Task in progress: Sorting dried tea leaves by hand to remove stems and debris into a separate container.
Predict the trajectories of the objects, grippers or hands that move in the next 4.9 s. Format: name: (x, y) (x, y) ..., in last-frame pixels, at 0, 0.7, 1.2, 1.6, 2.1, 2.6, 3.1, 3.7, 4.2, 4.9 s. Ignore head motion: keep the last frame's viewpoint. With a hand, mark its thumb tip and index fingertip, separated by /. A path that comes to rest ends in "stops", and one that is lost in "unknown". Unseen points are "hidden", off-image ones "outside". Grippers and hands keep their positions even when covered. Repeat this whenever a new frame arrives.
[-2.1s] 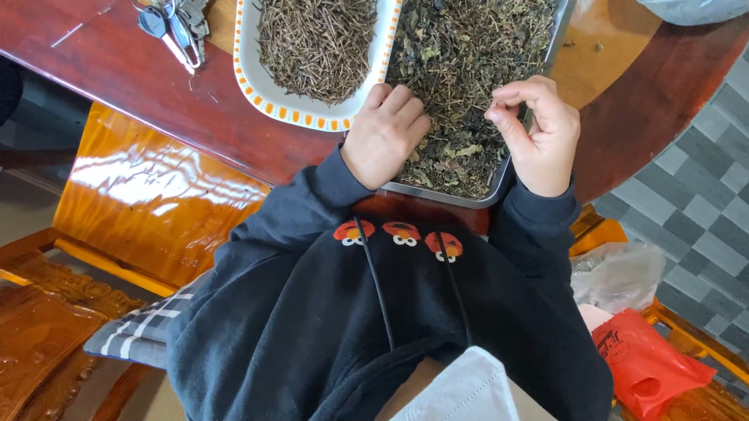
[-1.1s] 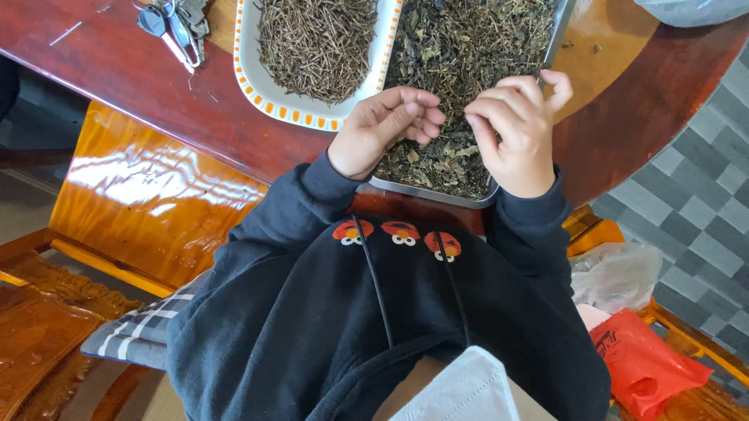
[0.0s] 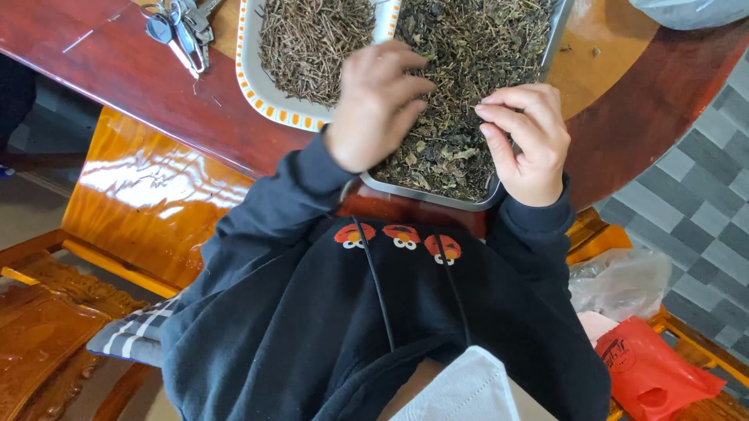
left hand: (425, 95)/(429, 87) (455, 107)/(450, 116) (449, 123)/(452, 124) (424, 112)/(428, 114) (446, 144)/(428, 132) (471, 103)/(461, 104) (428, 106)/(431, 107) (422, 104)/(433, 98) (424, 108)/(438, 92) (424, 96)/(453, 101)
right hand: (485, 120)/(480, 109) (488, 115)/(483, 105) (467, 122)/(470, 111) (489, 106)/(490, 113) (495, 102)/(499, 110) (498, 100)/(499, 107) (495, 101)/(492, 97) (444, 99)/(452, 99) (469, 115)/(466, 116) (480, 118)/(470, 108)

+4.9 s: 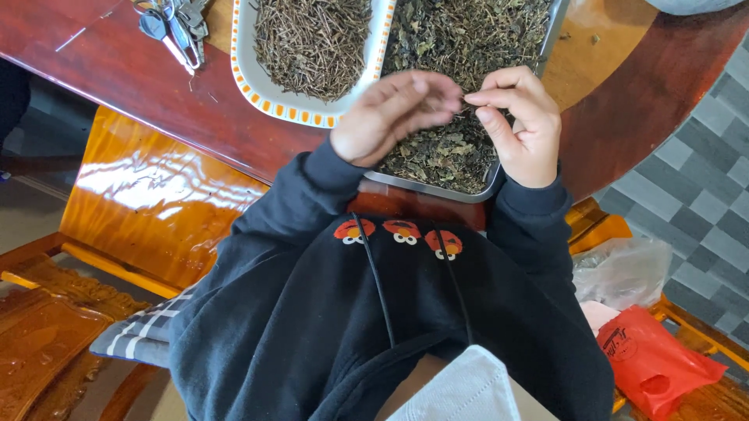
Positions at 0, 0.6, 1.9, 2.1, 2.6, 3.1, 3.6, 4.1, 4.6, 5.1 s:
left hand: (423, 85)/(452, 89) (446, 108)/(459, 82) (438, 92)/(433, 97) (439, 87)/(443, 91) (428, 65)/(428, 69) (437, 107)/(437, 106) (416, 99)/(413, 99) (413, 100)/(428, 98) stops
right hand: (480, 105)/(470, 96) (491, 100)/(478, 91) (495, 99)/(486, 92) (496, 99)/(486, 93) (498, 100)/(489, 93) (495, 100)/(485, 93) (474, 82)/(472, 78) (452, 74)/(444, 75) (481, 60)/(481, 65) (532, 37)/(536, 32)

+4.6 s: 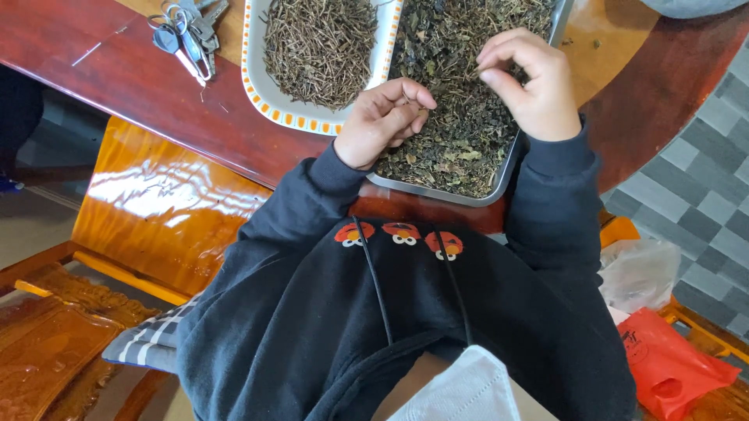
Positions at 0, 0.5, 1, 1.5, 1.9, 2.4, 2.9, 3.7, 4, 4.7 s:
thin brown tea stem: hidden hidden hidden (494, 72) (534, 36) (511, 57) (497, 69) (469, 103) (446, 118) hidden
left hand: (419, 103)/(432, 105) (420, 105)/(433, 108) (423, 108)/(434, 110) (421, 108)/(434, 111) (420, 109)/(434, 112) (422, 109)/(433, 113) (421, 110)/(434, 113) (433, 126)/(446, 121) (443, 131)/(447, 123) (435, 113)/(427, 134)
right hand: (482, 66)/(482, 71) (532, 43)/(536, 38) (481, 81)/(482, 82) (495, 70)/(497, 71) (545, 39)/(539, 40) (517, 54)/(521, 60) (502, 61)/(504, 63) (473, 94)/(479, 95) (448, 110)/(454, 111) (526, 56)/(526, 62)

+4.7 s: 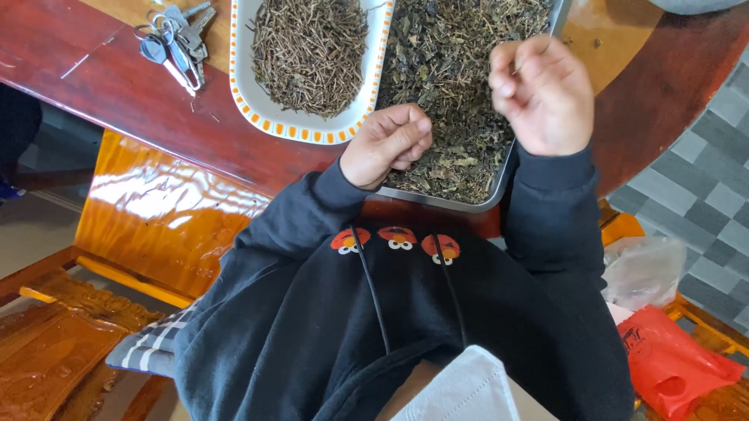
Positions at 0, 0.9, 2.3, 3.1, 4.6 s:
left hand: (429, 122)/(420, 143) (418, 117)/(413, 142) (434, 79)/(431, 91) (397, 62)/(401, 76) (364, 41)/(368, 60)
right hand: (522, 63)/(522, 69) (481, 72)/(478, 72) (499, 62)/(508, 72) (456, 90)/(460, 99) (427, 101)/(429, 86)

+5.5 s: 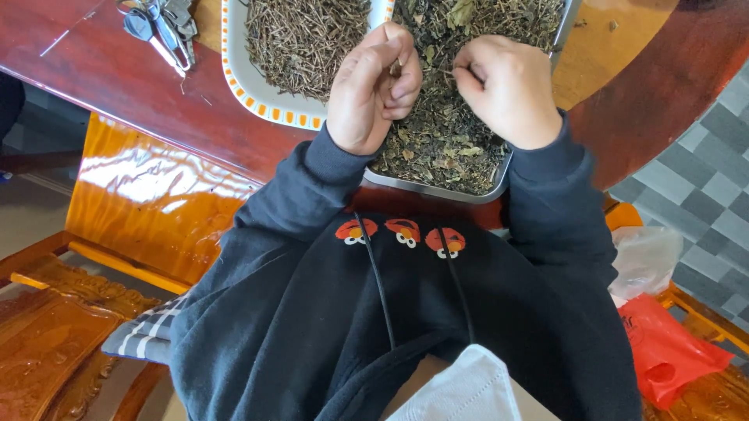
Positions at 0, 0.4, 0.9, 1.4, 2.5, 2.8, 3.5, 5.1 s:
left hand: (400, 44)/(397, 64) (404, 46)/(402, 66) (408, 47)/(404, 71) (408, 50)/(405, 69) (297, 10)/outside (275, 16)/outside (331, 77)/(334, 75) (446, 129)/(458, 82)
right hand: (465, 59)/(462, 72) (492, 49)/(493, 57) (450, 80)/(456, 72) (466, 66)/(466, 70) (461, 10)/(429, 10) (349, 10)/outside (559, 99)/(543, 89) (573, 50)/outside

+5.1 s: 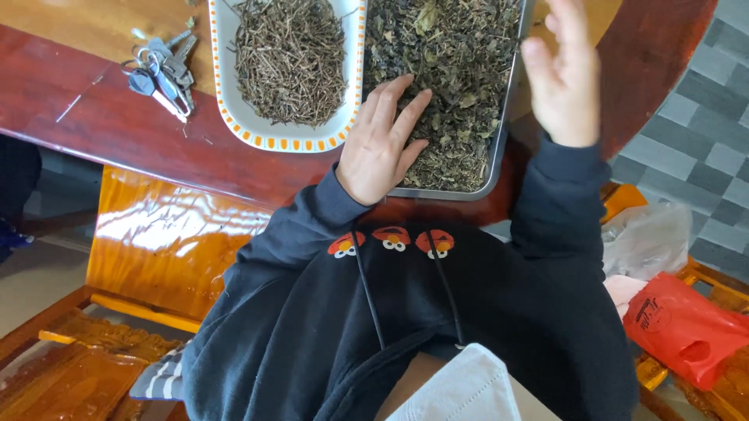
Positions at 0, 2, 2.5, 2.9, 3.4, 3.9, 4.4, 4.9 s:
left hand: (426, 135)/(428, 91) (439, 161)/(434, 81) (438, 162)/(435, 81) (433, 160)/(435, 84) (434, 158)/(436, 83) (443, 166)/(438, 87) (426, 155)/(455, 101) (412, 80)/(418, 35)
right hand: (523, 47)/outside (430, 62)/(424, 26) unknown

